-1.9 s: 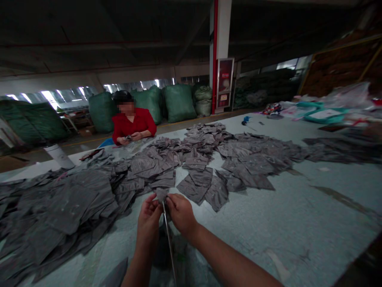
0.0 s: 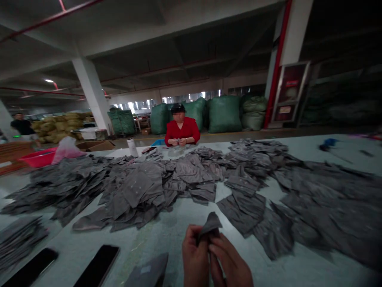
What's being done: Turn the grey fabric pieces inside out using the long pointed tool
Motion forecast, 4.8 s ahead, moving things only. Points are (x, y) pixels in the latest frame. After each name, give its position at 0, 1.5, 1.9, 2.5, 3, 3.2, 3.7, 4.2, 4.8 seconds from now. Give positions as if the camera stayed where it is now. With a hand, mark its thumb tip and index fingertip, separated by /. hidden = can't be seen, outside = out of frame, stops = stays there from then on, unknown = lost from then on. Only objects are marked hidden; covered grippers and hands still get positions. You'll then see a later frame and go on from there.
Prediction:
grey fabric piece with pale strip: (211, 226) (213, 233) (204, 244) (212, 244) (215, 225) (219, 239) (212, 234) (215, 237) (222, 239)
left hand: (210, 230)/(206, 232) (214, 221)/(223, 232) (193, 249)/(196, 249) (222, 249)/(223, 272) (220, 238)/(221, 244) (224, 244)/(225, 265) (217, 240)/(214, 235) (223, 248)/(222, 263) (224, 233)/(220, 237)
right hand: (214, 255)/(207, 246) (219, 265)/(210, 250) (218, 271)/(213, 253) (234, 249)/(227, 236) (212, 193)/(210, 201) (223, 206)/(218, 212) (205, 203)/(201, 205) (216, 224)/(216, 238) (221, 217)/(221, 230)

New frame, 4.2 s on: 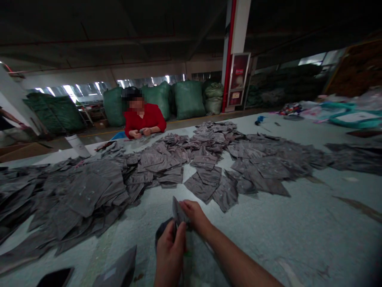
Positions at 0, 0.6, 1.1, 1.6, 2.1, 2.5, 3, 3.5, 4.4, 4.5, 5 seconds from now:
grey fabric piece with pale strip: (180, 215) (184, 215) (183, 217) (179, 223) (179, 224) (183, 220) (177, 222) (179, 227) (181, 231) (178, 232) (176, 212)
left hand: (185, 223)/(185, 235) (185, 210)/(183, 214) (180, 202)/(180, 211) (177, 209)/(178, 220) (178, 211)/(178, 224) (176, 200)/(178, 206) (178, 205)/(176, 217) (179, 208)/(177, 221) (179, 204)/(177, 217) (178, 205)/(178, 217) (165, 206)/(167, 212)
right hand: (180, 203)/(182, 215) (183, 197)/(184, 208) (180, 197)/(183, 209) (180, 206)/(181, 220) (181, 209)/(180, 224) (179, 202)/(182, 212) (179, 211)/(172, 222) (181, 211)/(174, 221) (180, 209)/(180, 223) (181, 212)/(177, 224) (180, 206)/(184, 211)

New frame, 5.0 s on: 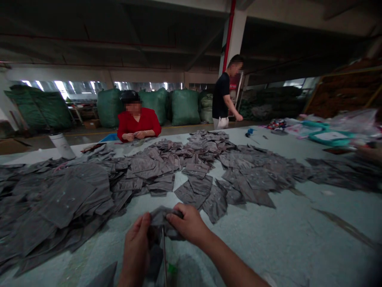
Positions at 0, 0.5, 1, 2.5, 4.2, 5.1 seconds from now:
grey fabric piece with pale strip: (164, 222) (163, 246) (161, 247) (166, 247) (164, 246) (163, 246)
right hand: (169, 216)/(173, 220) (169, 220)/(171, 233) (165, 223)/(162, 232) (169, 214)/(165, 229) (164, 227)/(167, 239) (167, 224)/(165, 242)

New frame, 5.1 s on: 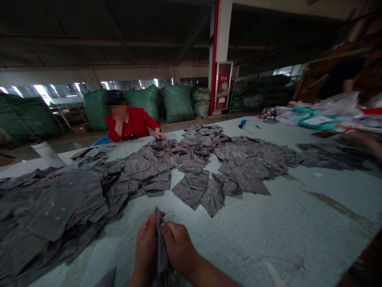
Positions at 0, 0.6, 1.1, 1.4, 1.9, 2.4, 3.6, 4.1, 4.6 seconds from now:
grey fabric piece with pale strip: (161, 246) (164, 246) (160, 252) (163, 244) (159, 231) (158, 247) (163, 248) (161, 258) (160, 257)
left hand: (160, 213)/(163, 214) (159, 216)/(164, 222) (163, 210)/(164, 220) (160, 213)/(164, 222) (147, 207)/(151, 218) (150, 247)/(150, 246) (160, 211)/(163, 213) (160, 213)/(162, 212) (160, 212)/(162, 208)
right hand: (164, 223)/(164, 241) (165, 220)/(165, 236) (165, 222)/(162, 239) (164, 221)/(166, 238) (162, 205)/(162, 215) (160, 234)/(160, 254) (164, 225)/(160, 244) (163, 226)/(157, 244) (164, 226)/(160, 244)

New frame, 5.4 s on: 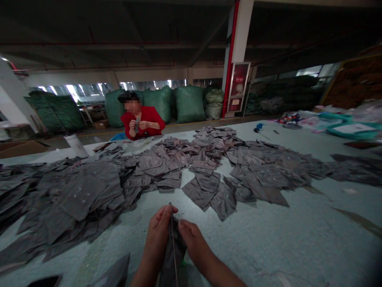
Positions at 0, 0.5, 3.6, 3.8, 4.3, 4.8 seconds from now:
grey fabric piece with pale strip: (173, 251) (168, 247) (164, 244) (161, 242) (165, 247) (167, 244)
right hand: (178, 220)/(177, 236) (174, 220)/(169, 227) (175, 224)/(172, 236) stops

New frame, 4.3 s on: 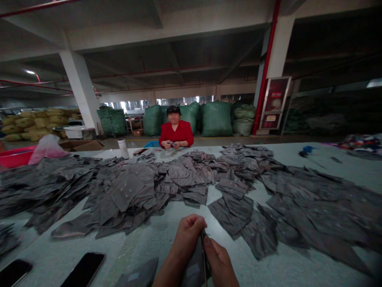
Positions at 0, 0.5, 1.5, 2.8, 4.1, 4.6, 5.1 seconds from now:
grey fabric piece with pale strip: (197, 261) (199, 259) (201, 230) (118, 261) outside stops
left hand: (205, 217)/(206, 228) (200, 217)/(205, 229) (197, 206)/(198, 210) (107, 227)/(110, 225) (194, 262)/(195, 247) (193, 285)/(197, 273) (191, 259)/(192, 263)
right hand: (204, 238)/(199, 253) (204, 237)/(200, 254) (207, 218)/(203, 221) (213, 239)/(213, 248) (226, 239)/(223, 228) (235, 212)/(231, 214) (240, 215)/(238, 216)

